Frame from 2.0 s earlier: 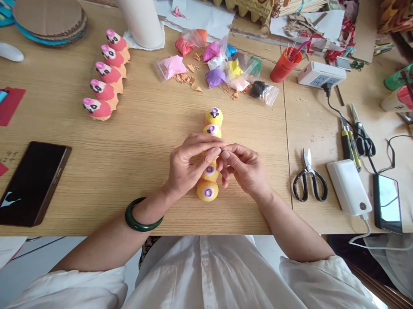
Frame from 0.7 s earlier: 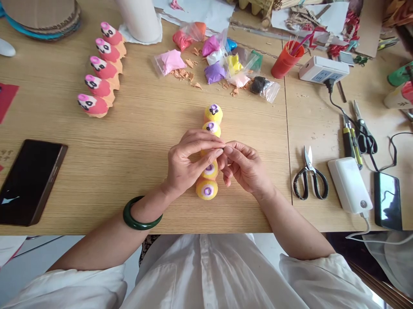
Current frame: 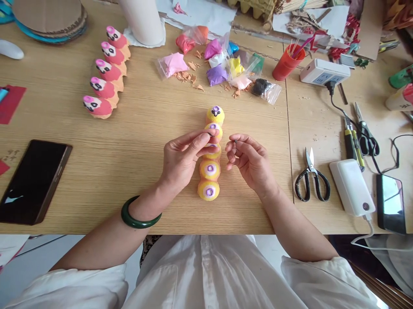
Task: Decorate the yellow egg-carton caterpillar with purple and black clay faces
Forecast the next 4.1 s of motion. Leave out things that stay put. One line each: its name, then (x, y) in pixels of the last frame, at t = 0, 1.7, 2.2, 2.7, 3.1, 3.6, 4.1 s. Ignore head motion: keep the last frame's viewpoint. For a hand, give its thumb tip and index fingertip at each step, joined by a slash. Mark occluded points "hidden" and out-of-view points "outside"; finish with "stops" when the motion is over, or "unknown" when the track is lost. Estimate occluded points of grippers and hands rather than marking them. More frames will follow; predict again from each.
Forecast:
small black clay piece: hidden hidden hidden hidden (210, 141) (218, 146) hidden
left hand: (210, 132)/(212, 134) (196, 119)/(195, 122) (195, 119)/(195, 123) (195, 121)/(199, 122) (206, 136)/(213, 135) (215, 146)/(227, 136) (217, 146)/(220, 143)

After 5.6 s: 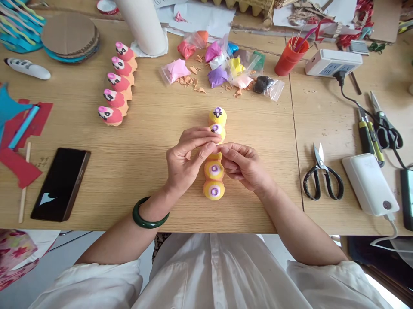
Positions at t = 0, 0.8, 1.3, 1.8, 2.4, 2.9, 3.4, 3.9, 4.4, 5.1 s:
left hand: (214, 145)/(221, 142) (221, 150)/(220, 150) (221, 152)/(230, 143) (220, 150)/(219, 148) (223, 149)/(221, 149) (219, 151)/(226, 144) (222, 152)/(229, 146) (223, 152)/(225, 149) (218, 148)/(221, 146) (214, 146)/(221, 139)
right hand: (220, 144)/(215, 154) (219, 146)/(221, 158) (222, 147)/(223, 155) (221, 145)/(221, 154) (223, 146)/(220, 141) (223, 145)/(218, 153) (223, 147)/(222, 154) (223, 148)/(222, 157) (224, 145)/(222, 154) (226, 144)/(225, 153)

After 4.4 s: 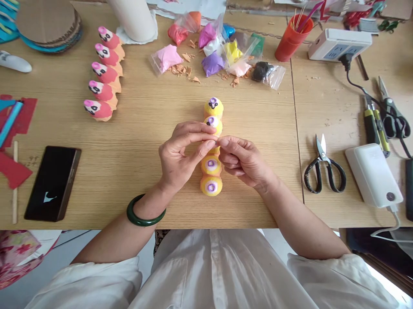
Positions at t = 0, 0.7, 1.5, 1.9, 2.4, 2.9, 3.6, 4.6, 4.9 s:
right hand: (218, 137)/(218, 148) (220, 136)/(221, 147) (217, 136)/(219, 146) (218, 135)/(222, 146) (218, 135)/(218, 139) (219, 134)/(219, 145) (217, 141)/(217, 146) (220, 144)/(218, 147) (220, 146)/(218, 148)

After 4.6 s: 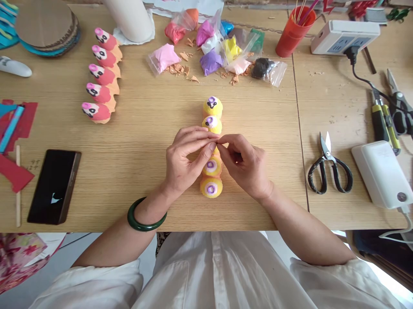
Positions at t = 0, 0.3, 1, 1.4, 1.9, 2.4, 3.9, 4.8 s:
left hand: (215, 144)/(223, 141) (215, 143)/(222, 142) (209, 138)/(216, 140) (209, 140)/(219, 138) (211, 140)/(218, 139) stops
right hand: (219, 145)/(217, 147) (219, 147)/(217, 148) (210, 144)/(208, 150) (214, 137)/(216, 150) (212, 139)/(217, 151) (215, 138)/(219, 152) (214, 140)/(218, 150) (215, 139)/(218, 147)

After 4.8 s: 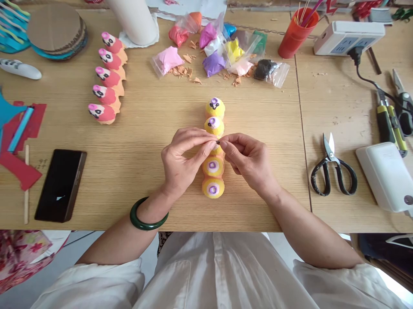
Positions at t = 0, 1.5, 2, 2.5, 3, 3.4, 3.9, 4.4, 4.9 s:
small black clay piece: (218, 142) (216, 125) stops
black clay lump: hidden (240, 127) (238, 126) (247, 122) hidden hidden hidden hidden hidden
left hand: (214, 141)/(219, 141) (214, 134)/(214, 113) (216, 135)/(215, 117) (214, 134)/(216, 115) (213, 133)/(216, 114) (213, 134)/(215, 114) (204, 129)/(212, 118) stops
right hand: (218, 139)/(220, 147) (221, 125)/(222, 129) (218, 124)/(224, 128) (227, 117)/(226, 121) (227, 142)/(215, 126) (230, 140)/(222, 121) stops

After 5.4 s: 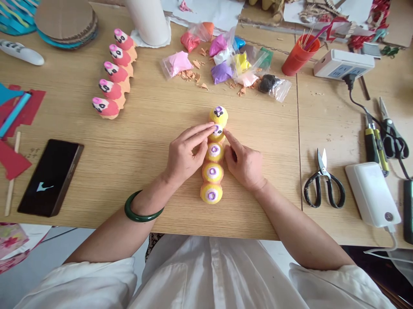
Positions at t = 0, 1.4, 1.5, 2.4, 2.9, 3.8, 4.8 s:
black clay lump: hidden hidden hidden hidden (249, 148) (228, 156) hidden
left hand: (205, 136)/(220, 126) (203, 135)/(214, 123) (201, 135)/(215, 124) (206, 135)/(213, 120) (205, 132)/(207, 115) (226, 156)/(232, 150) (224, 155)/(230, 148)
right hand: (229, 146)/(224, 130) (229, 147)/(224, 130) (229, 146)/(223, 130) (229, 146)/(224, 132) (236, 143)/(231, 131) (228, 155)/(243, 113) (223, 154)/(223, 158)

